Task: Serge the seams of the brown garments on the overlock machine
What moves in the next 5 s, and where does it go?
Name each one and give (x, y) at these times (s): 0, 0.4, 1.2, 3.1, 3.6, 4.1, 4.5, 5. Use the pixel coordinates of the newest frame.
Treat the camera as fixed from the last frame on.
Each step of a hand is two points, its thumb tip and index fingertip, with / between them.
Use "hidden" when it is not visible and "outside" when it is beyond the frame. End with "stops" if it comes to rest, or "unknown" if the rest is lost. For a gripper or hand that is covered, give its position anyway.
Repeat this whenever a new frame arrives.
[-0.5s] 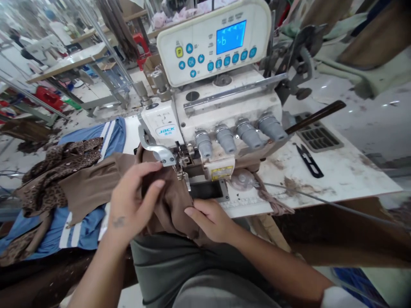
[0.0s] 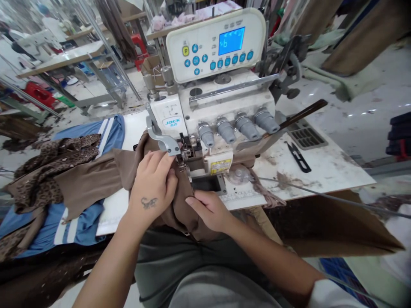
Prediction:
brown garment: (170, 198) (172, 200) (166, 195) (116, 223) (102, 203) (127, 194) (131, 192) (119, 197)
left hand: (171, 171)/(180, 150) (168, 176)/(171, 157) (173, 160)/(168, 167) unknown
right hand: (187, 198)/(201, 209) (190, 204)/(194, 194) (191, 202)/(197, 210) (183, 213)/(204, 224) (180, 211)/(190, 222) (196, 238)/(211, 240) (183, 204)/(188, 215) (181, 215)/(200, 223)

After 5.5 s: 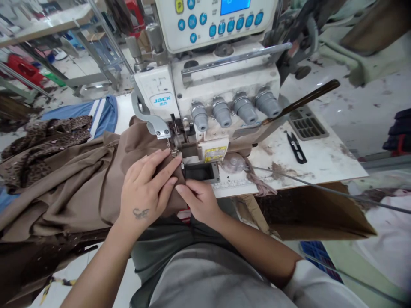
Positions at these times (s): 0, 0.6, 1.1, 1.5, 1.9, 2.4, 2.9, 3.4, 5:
brown garment: (103, 180) (121, 178) (125, 187) (125, 188) (106, 189) (101, 180) (83, 176) (92, 186) (80, 195)
left hand: (172, 180)/(180, 160) (175, 193)/(167, 197) (170, 227)/(180, 226) (174, 233)/(182, 232) (163, 202)/(173, 197) (169, 178)/(175, 165) (160, 142)/(162, 138) (160, 190)/(153, 181) (139, 223)/(141, 223)
right hand: (177, 187)/(191, 201) (173, 222)/(180, 216) (179, 226)/(183, 238) (185, 236)/(183, 245) (179, 230)/(169, 230) (181, 203)/(171, 201) (178, 175)/(170, 172) (171, 188)/(173, 189) (275, 214)/(269, 217)

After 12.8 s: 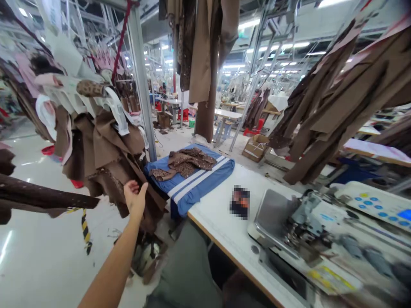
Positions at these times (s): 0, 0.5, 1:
brown garment with leopard-print panel: (122, 163) (130, 171) hidden
left hand: (146, 182)/(140, 182) (141, 212)/(129, 209) unknown

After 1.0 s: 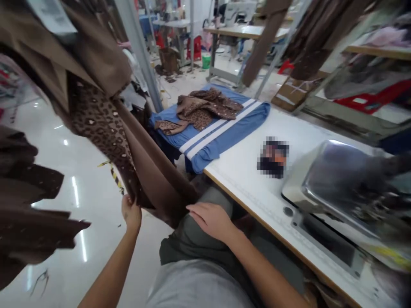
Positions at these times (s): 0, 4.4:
right hand: (193, 216)/(187, 212) outside/(370, 219)

